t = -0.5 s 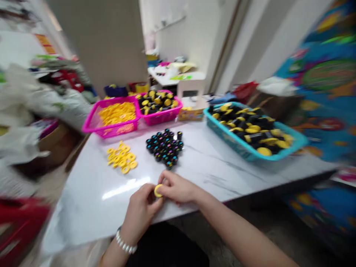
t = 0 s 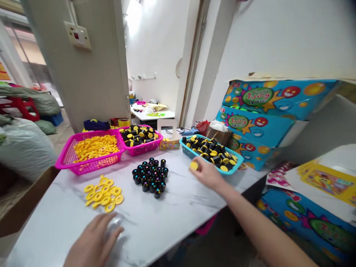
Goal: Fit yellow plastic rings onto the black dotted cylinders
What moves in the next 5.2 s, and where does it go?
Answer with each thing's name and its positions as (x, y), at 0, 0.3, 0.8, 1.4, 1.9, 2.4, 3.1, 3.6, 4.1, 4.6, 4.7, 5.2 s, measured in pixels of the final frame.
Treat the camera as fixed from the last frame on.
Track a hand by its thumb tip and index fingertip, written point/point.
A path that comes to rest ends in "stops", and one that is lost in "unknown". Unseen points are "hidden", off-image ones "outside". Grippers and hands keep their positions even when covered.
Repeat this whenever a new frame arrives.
yellow plastic ring: (194, 166) (226, 149) hidden hidden hidden hidden hidden hidden hidden hidden hidden hidden
yellow plastic ring: hidden hidden hidden (147, 215) (171, 203) (170, 207) (163, 212) (163, 215) (164, 217) (193, 179) (209, 155) hidden
black dotted cylinder: hidden hidden (157, 192) (157, 192) (157, 192) (159, 197) (160, 214) (160, 219) (162, 221) (188, 179) (211, 157) hidden
yellow plastic ring: hidden hidden hidden (148, 216) (138, 211) (140, 210) (141, 210) (141, 210) (141, 210) (141, 210) (139, 212) (166, 198)
left hand: (122, 227)/(120, 216) (111, 213)/(109, 209) (115, 207)/(114, 203) (151, 219)/(149, 209) (142, 208)/(140, 199) (160, 202)/(156, 198) (164, 222)/(161, 216) (168, 218)/(163, 210) (167, 221)/(167, 217) (153, 218)/(152, 206) (144, 214)/(142, 210) (164, 198)/(163, 205)
right hand: (192, 168)/(193, 164) (225, 141)/(228, 142) (187, 207)/(184, 204) (149, 216)/(148, 216) (171, 202)/(173, 202) (169, 204)/(167, 203) (159, 206)/(159, 207) (161, 206)/(163, 206) (162, 209)/(163, 210) (190, 180)/(188, 176) (204, 156)/(204, 153) (162, 205)/(163, 206)

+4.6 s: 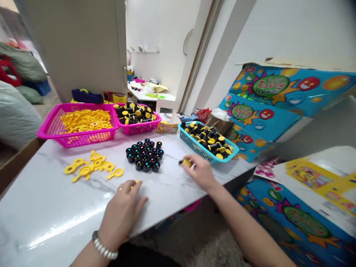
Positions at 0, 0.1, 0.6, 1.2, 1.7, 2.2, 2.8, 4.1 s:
yellow plastic ring: (187, 162) (207, 141) hidden hidden hidden hidden hidden hidden
black dotted cylinder: (183, 162) (209, 143) hidden hidden hidden hidden hidden hidden
yellow plastic ring: (135, 184) (130, 188) (158, 178) (162, 177) (168, 186) (154, 204) (149, 184) (151, 184)
black dotted cylinder: hidden hidden (154, 166) (150, 181) (150, 183) (145, 189) stops
left hand: (144, 194)/(143, 184) (134, 191)/(132, 187) (157, 177)/(155, 184) (154, 185)/(153, 179) (155, 188)/(151, 182) (148, 189)/(148, 182) (151, 189)/(154, 184) (148, 180)/(149, 184)
right hand: (184, 163)/(183, 159) (203, 141)/(203, 138) (154, 184)/(155, 185) (160, 178)/(155, 177) (173, 182)/(174, 176) (160, 195)/(151, 197) (145, 180)/(146, 178) (146, 179)/(147, 179)

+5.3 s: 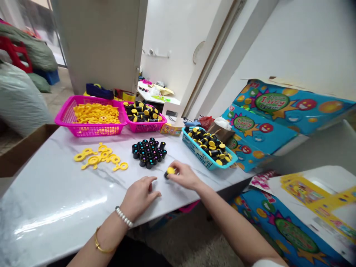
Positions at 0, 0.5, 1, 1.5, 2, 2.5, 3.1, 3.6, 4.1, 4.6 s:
yellow plastic ring: (123, 166) (123, 166) (123, 166) (123, 164) (132, 193) (122, 198) (121, 195) (122, 196) (122, 199) (123, 203)
black dotted cylinder: hidden hidden (147, 164) (114, 195) (114, 202) (115, 203) (113, 202) (118, 200) (118, 204) (120, 208)
left hand: (157, 191)/(157, 179) (158, 187)/(157, 181) (147, 177)/(147, 172) (116, 202)/(118, 190) (117, 207)/(119, 196) (121, 206)/(122, 199) (116, 198)/(119, 201) (120, 206)/(120, 197) (121, 207)/(122, 205) (126, 207)/(124, 201)
right hand: (169, 175)/(170, 170) (184, 143)/(183, 141) (153, 167)/(152, 167) (117, 169)/(120, 165) (127, 193)/(128, 189) (111, 194)/(118, 193) (112, 193)/(120, 194) (125, 182)/(123, 192) (121, 197)/(118, 196) (116, 201)/(121, 198)

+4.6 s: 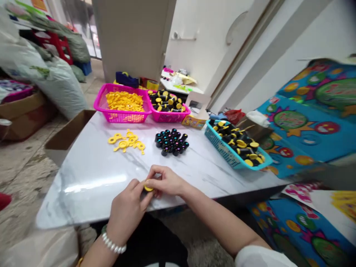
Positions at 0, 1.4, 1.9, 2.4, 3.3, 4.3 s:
yellow plastic ring: hidden hidden hidden (115, 139) (178, 170) (152, 176)
right hand: (145, 184)/(148, 182) (234, 135)/(236, 131) unknown

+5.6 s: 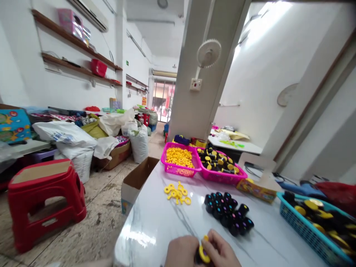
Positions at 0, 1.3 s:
left hand: (202, 252)/(200, 248) (209, 265)/(208, 256)
right hand: (199, 233)/(207, 244) (200, 246)/(201, 240)

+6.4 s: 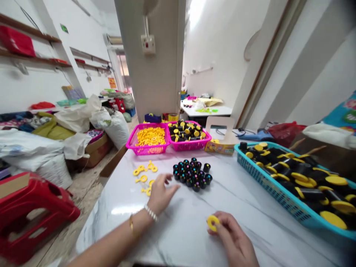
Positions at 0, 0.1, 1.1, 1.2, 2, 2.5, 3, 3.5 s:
yellow plastic ring: (213, 222) (214, 224) (176, 212) (177, 212) (176, 213) (175, 215) (285, 182) hidden
black dotted cylinder: hidden hidden (173, 214) (173, 215) (174, 216) (174, 218) (289, 188) hidden
yellow plastic ring: hidden hidden (150, 194) (150, 194) (150, 194) (150, 194) (150, 194) (167, 212)
left hand: (178, 187)/(174, 180) (178, 183)/(173, 176) (179, 222)/(178, 217) (179, 223)/(179, 218) (174, 208)/(179, 218) (166, 198)/(174, 206) (143, 200)/(143, 193) (161, 212)/(161, 214)
right hand: (214, 224)/(215, 231) (214, 225)/(214, 232) (174, 203)/(174, 204) (175, 203)/(175, 204) (180, 201)/(178, 203) (170, 212)/(169, 210) (284, 179)/(274, 173) (238, 206)/(232, 200)

